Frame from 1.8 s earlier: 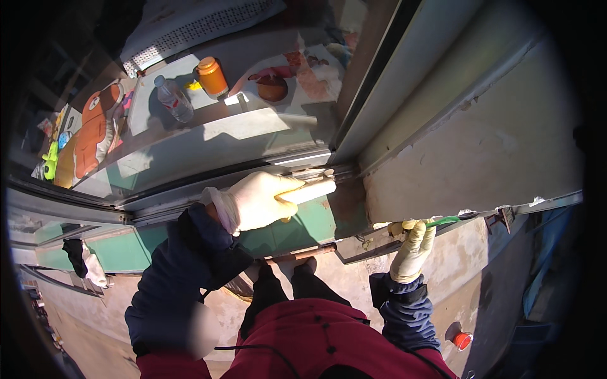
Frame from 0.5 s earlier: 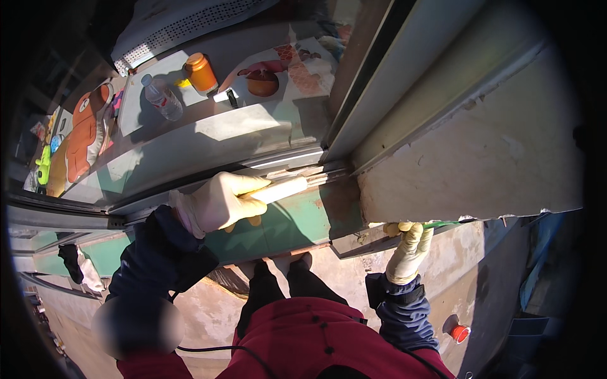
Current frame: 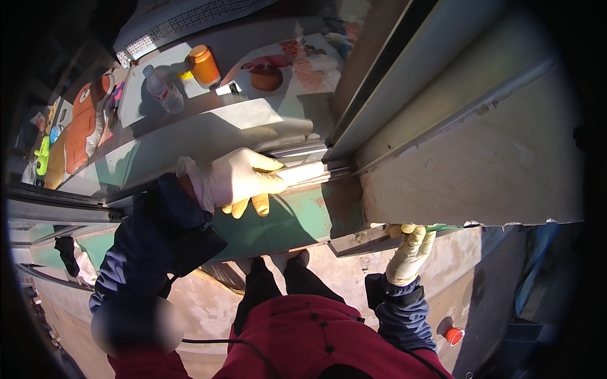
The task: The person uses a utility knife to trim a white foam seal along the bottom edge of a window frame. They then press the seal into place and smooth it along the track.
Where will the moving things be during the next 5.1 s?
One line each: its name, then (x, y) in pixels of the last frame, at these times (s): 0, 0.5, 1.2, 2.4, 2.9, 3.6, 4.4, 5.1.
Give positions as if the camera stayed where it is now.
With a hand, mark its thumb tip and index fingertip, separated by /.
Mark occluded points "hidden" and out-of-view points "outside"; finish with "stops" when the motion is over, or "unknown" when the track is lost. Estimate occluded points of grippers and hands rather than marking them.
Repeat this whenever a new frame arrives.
white-handled metal hook scraper: (305, 173) (309, 178) (309, 179) (275, 212) (287, 198) (282, 198) (316, 184) (332, 188)
left hand: (281, 183)/(280, 177) (290, 190)/(296, 173) (281, 192)/(290, 178) (254, 236)/(252, 228) (266, 215)/(268, 205) (262, 214)/(264, 196) (292, 197)/(294, 184) (322, 201)/(306, 197)

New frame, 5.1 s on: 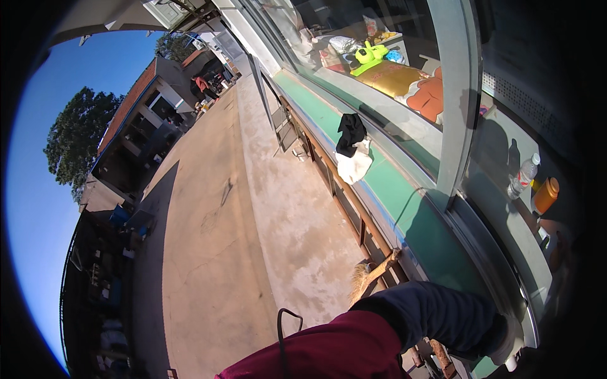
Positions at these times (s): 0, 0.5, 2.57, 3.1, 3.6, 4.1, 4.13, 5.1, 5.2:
white-handled metal hook scraper: (511, 363) hidden (491, 360) (485, 356) (491, 350) (497, 360) (497, 360) (505, 355) (505, 356)
left hand: (504, 363)/(500, 350) (497, 375)/(494, 359) (478, 368)/(488, 353) (473, 362)/(484, 350) (473, 351)/(499, 338) (486, 345)/(507, 346) (489, 344)/(507, 346) (495, 343)/(513, 345) (494, 346)/(510, 345)

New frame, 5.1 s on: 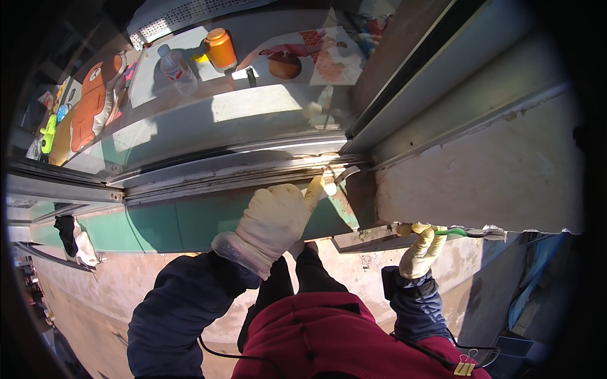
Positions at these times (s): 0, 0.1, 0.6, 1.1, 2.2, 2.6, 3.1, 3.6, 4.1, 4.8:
white-handled metal hook scraper: (327, 188) (329, 188) (318, 184) (317, 185) (318, 181) (317, 187) (320, 188) (278, 212) (272, 221) (270, 235)
green toothbrush: (451, 231) (451, 231) (447, 233) (447, 234) (448, 233) (449, 234) (448, 234) (446, 231) (443, 226) (441, 222)
left hand: (296, 199)/(318, 174) (298, 201)/(316, 177) (277, 193)/(308, 171) (278, 195)/(310, 170) (288, 189)/(313, 169) (279, 194)/(308, 174) (286, 200)/(312, 175) (236, 230)/(268, 202) (242, 239)/(262, 210) (246, 248)/(259, 220)
right hand: (427, 234)/(426, 214) (426, 234)/(427, 214) (422, 235)/(423, 217) (421, 236)/(424, 217) (426, 236)/(425, 216) (424, 236)/(423, 218) (423, 236)/(424, 217) (422, 232)/(417, 220) (419, 228)/(413, 220) (419, 226)/(417, 215)

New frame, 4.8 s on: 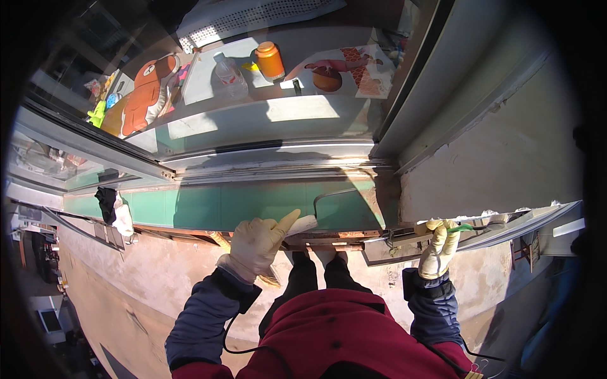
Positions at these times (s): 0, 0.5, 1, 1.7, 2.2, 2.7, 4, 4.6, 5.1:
white-handled metal hook scraper: (303, 225) (232, 216) (214, 203) stops
green toothbrush: (460, 228) (468, 221) (369, 198) (354, 231) (354, 229) (338, 212) (225, 171) (299, 165) (275, 171)
left hand: (279, 235)/(295, 210) (220, 217)/(226, 188) (212, 209)/(203, 177) (205, 206)/(190, 176) (183, 190)/(177, 169) (179, 191)/(178, 172) stops
right hand: (438, 230)/(437, 220) (444, 226)/(443, 215) (373, 225)/(367, 210) (355, 252)/(345, 258) (363, 251)/(361, 244) (356, 227)/(348, 216) (241, 177)/(228, 168) (317, 174)/(301, 159) (303, 179)/(284, 165)

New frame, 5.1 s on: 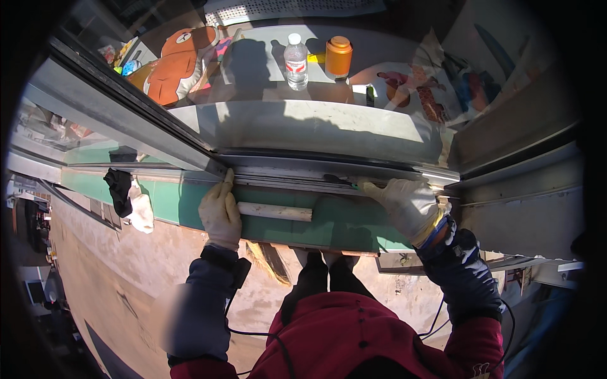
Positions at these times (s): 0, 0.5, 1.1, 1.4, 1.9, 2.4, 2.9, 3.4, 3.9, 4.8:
green toothbrush: (355, 185) (318, 181) (329, 180) (397, 188) (293, 176) (384, 184) (288, 178) (297, 179) (266, 179) (270, 176)
right hand: (385, 199)/(365, 180) (353, 196)/(332, 177) (362, 190)/(346, 171) (416, 194)/(402, 180) (323, 184)/(305, 168) (397, 192)/(388, 177) (315, 185)/(304, 172) (336, 189)/(313, 168) (285, 197)/(279, 169) (298, 186)/(280, 162)

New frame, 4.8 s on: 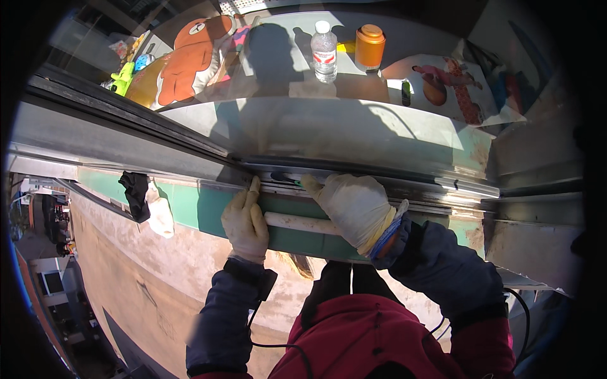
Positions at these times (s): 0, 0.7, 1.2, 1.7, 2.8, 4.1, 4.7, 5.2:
green toothbrush: (300, 183) (350, 188) (412, 202) (281, 178) (389, 194) (424, 202) (442, 203) (405, 199)
left hand: (256, 203)/(257, 177) (256, 202)/(256, 176) (256, 202)/(257, 177) (257, 201)/(258, 177) (258, 198)/(259, 207) stops
right hand: (330, 194)/(311, 168) (397, 205)/(369, 179) (436, 216)/(423, 199) (310, 193)/(291, 169) (417, 207)/(402, 190) (444, 227)/(440, 200) (459, 212)/(448, 197) (431, 217)/(419, 195)

